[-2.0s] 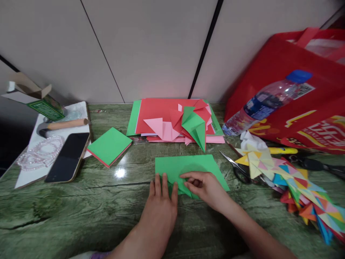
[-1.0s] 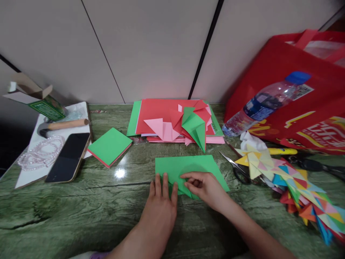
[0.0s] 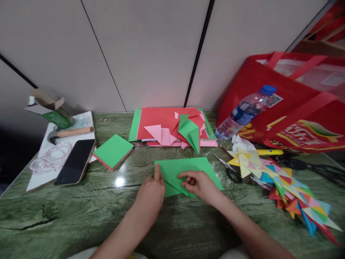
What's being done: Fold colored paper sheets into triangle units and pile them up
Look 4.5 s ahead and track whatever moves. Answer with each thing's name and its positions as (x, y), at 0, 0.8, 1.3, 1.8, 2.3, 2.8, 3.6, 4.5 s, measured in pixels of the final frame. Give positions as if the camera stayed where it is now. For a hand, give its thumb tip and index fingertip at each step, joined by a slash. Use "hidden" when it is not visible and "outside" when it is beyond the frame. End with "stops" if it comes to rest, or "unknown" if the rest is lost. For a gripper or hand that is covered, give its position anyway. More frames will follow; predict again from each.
green paper sheet: (180, 175) (178, 177) (178, 177) (180, 178) (177, 177) (177, 176) (183, 170) (190, 171)
left hand: (157, 187)/(162, 177) (181, 241)/(179, 185) (175, 235)/(183, 193) (177, 181)/(166, 189) (175, 182)/(166, 171) (175, 191)/(165, 174) (184, 193)/(181, 172) (181, 193)/(190, 169)
right hand: (182, 185)/(177, 180) (184, 184)/(177, 178) (183, 196)/(177, 179) (182, 196)/(178, 179) (182, 196)/(178, 179) (183, 196)/(181, 191) stops

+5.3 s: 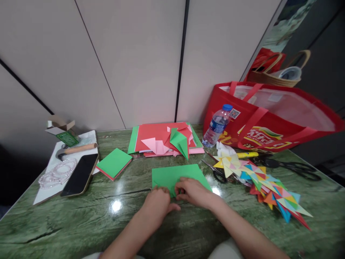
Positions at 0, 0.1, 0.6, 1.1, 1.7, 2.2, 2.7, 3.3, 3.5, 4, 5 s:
left hand: (178, 210)/(169, 199) (173, 203)/(165, 199) (158, 185)/(153, 188) (173, 202)/(173, 193) (163, 190)/(160, 191) (169, 204)/(172, 185) (169, 204)/(172, 186) (163, 193)/(168, 182) (160, 192)/(167, 181) (162, 190)/(168, 182) (172, 185)/(168, 187)
right hand: (178, 199)/(177, 196) (178, 199)/(177, 196) (178, 200)/(176, 197) (179, 199)/(177, 197) (195, 180)/(190, 173) (193, 180)/(188, 167) (191, 179)/(189, 168) (184, 186)/(176, 178) (182, 188)/(176, 180) (187, 187)/(177, 182) (186, 189)/(178, 183)

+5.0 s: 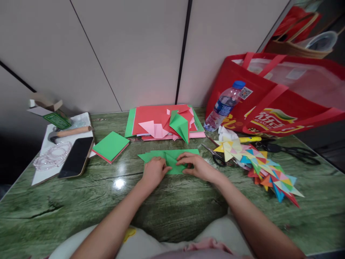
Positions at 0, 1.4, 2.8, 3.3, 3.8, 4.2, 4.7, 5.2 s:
left hand: (170, 168)/(165, 169) (170, 168)/(174, 158) (171, 168)/(174, 158) (170, 168)/(174, 158) (170, 169)/(174, 158) (170, 169)/(175, 160) (174, 170)/(175, 169) (173, 170)/(177, 164)
right hand: (183, 172)/(175, 167) (186, 168)/(180, 164) (185, 168)/(182, 168) (186, 168)/(182, 168) (186, 168)/(180, 168) (186, 168)/(179, 168) (187, 168)/(184, 169) (191, 168)/(184, 169)

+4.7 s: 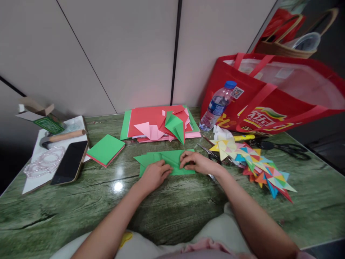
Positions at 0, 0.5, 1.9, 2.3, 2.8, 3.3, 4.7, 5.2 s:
green paper sheet: (171, 162) (172, 162) (165, 163) (165, 165) (170, 164) (168, 162) (171, 117) (171, 117)
green paper sheet: (189, 151) (189, 151) hidden hidden hidden hidden (168, 167) (166, 167)
left hand: (170, 172)/(172, 171) (170, 171)/(174, 165) (166, 175)/(172, 164) (168, 173)/(164, 157) (167, 172)/(162, 156) (164, 176)/(163, 155) (154, 186)/(158, 169) (152, 186)/(158, 175)
right hand: (184, 169)/(180, 170) (187, 169)/(180, 170) (174, 167)/(172, 169) (171, 165)/(170, 163) (187, 170)/(187, 172) (178, 169)/(176, 164) (177, 184)/(170, 164) (178, 183)/(171, 164)

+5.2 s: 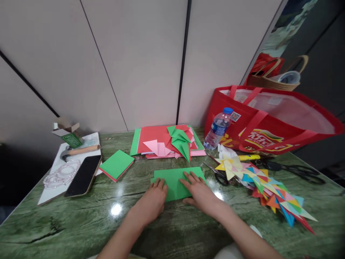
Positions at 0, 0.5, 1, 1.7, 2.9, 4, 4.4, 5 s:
left hand: (161, 202)/(167, 191) (163, 198)/(166, 195) (168, 191)/(172, 195) (171, 206)/(176, 190) (171, 215)/(174, 191) (166, 208)/(174, 192) (168, 205)/(173, 189) (171, 208)/(172, 192)
right hand: (187, 202)/(180, 181) (185, 201)/(180, 181) (178, 197)/(176, 195) (179, 197)/(178, 194) (179, 194)/(179, 193) (184, 188)/(175, 182) (185, 191)/(174, 185) (186, 191)/(174, 185)

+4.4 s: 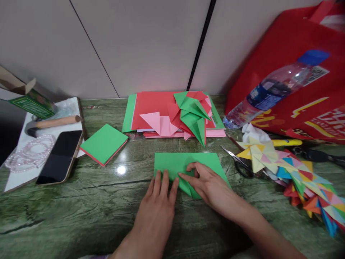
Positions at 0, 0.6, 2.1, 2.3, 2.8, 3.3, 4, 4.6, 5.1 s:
left hand: (170, 199)/(176, 179) (172, 201)/(174, 181) (171, 197)/(173, 179) (171, 197)/(173, 179) (170, 197)/(173, 179) (170, 197)/(173, 178) (171, 197)/(174, 178) (170, 197)/(169, 179) (169, 197)/(169, 180)

